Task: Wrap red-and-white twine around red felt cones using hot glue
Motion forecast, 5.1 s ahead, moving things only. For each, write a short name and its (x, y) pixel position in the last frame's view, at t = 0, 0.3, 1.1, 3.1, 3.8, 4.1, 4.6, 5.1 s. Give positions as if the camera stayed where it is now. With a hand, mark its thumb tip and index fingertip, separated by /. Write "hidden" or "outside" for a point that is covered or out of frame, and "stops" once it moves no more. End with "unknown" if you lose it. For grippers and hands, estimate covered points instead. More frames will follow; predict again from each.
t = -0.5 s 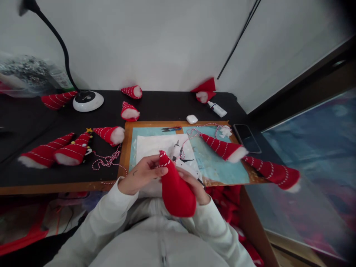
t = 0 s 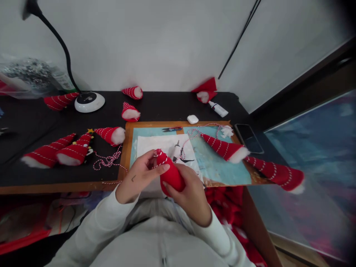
large red felt cone: (171, 175) (170, 187) (167, 170) (166, 187) (164, 166) (165, 175) (160, 165) (163, 168)
left hand: (172, 167)/(165, 160) (167, 177)/(172, 166) (165, 160)/(160, 157) (158, 172)/(165, 166) (165, 165)/(160, 156) (160, 167)/(163, 162) (160, 158)/(156, 153) (164, 168)/(159, 160)
right hand: (165, 181)/(167, 165) (168, 195)/(163, 176) (172, 177)/(171, 160) (173, 183)/(158, 175) (166, 177)/(166, 160) (174, 178)/(162, 164) (171, 176)/(171, 157) (166, 174)/(170, 160)

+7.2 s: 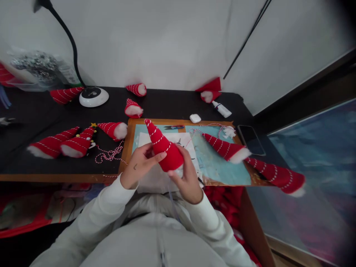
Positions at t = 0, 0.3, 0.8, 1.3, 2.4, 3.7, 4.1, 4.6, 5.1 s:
large red felt cone: (166, 151) (171, 149) (175, 155) (174, 148) (173, 145) (177, 143) (184, 145) (189, 149) (204, 166)
left hand: (168, 154)/(165, 148) (169, 157)/(166, 151) (170, 160)/(170, 154) (170, 158)/(166, 150) (172, 157)/(166, 158) (175, 160)/(164, 153) (171, 157)/(166, 157) (173, 159)/(167, 160) (176, 166)/(169, 164)
right hand: (169, 166)/(175, 145) (175, 160)/(175, 147) unknown

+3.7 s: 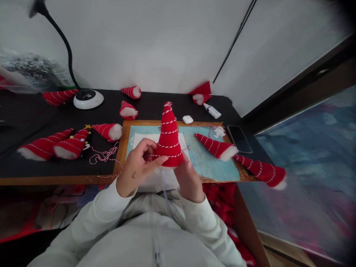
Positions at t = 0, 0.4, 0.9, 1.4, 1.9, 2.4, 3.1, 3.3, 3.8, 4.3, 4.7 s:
large red felt cone: (169, 141) (176, 143) (180, 146) (194, 162) (181, 152) (163, 144) (156, 135) (105, 103) hidden hidden hidden
left hand: (166, 157)/(157, 151) (163, 154)/(159, 154) (165, 156)/(159, 157) (168, 162)/(161, 161) (163, 152)/(156, 153) (147, 150)/(146, 147) (146, 151)/(141, 150) (134, 135)/(132, 138) (146, 146)/(143, 149) (134, 143)/(129, 154) (125, 143)/(125, 158)
right hand: (181, 158)/(174, 147) (181, 155)/(173, 146) (178, 158)/(175, 148) (187, 159)/(184, 148) (177, 157)/(178, 147) (166, 155)/(171, 151) (166, 149)/(165, 144) (167, 152)/(166, 141) (153, 165)/(148, 165) (158, 174)/(152, 175) (186, 165)/(185, 169)

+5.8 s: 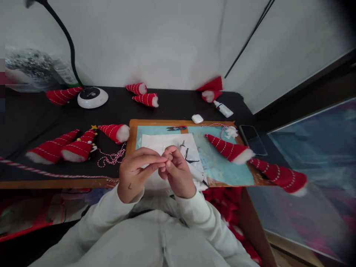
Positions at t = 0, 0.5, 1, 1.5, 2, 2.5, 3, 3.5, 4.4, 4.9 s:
left hand: (162, 160)/(167, 162) (160, 161)/(163, 162) (158, 162)/(162, 163) (145, 158)/(144, 164) (165, 167)/(172, 159) (155, 140)/(160, 136) (151, 133)/(149, 125) (148, 122)/(152, 132) (152, 125)/(156, 135) (160, 136)/(164, 136)
right hand: (166, 159)/(165, 155) (163, 161)/(159, 157) (162, 162)/(157, 157) (204, 172)/(197, 165) (192, 172)/(191, 156) (192, 164)/(190, 150) (188, 163)/(186, 150) (187, 163)/(186, 150) (209, 150)/(207, 136) (209, 93)/(211, 89)

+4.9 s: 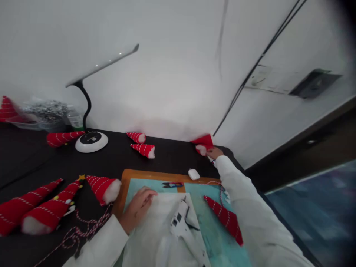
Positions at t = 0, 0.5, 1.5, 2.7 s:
plain red felt cone: (201, 149) (204, 149) (142, 197) (147, 198)
small twine-wrapped red cone: (145, 151) (145, 151) (145, 151) (152, 163)
left hand: (154, 198)/(159, 198) (151, 205)/(159, 206) (143, 193)/(147, 186) (150, 203)/(152, 193)
right hand: (202, 150)/(204, 146) (207, 149)/(209, 147) (146, 148)/(148, 145) (157, 169)/(154, 166)

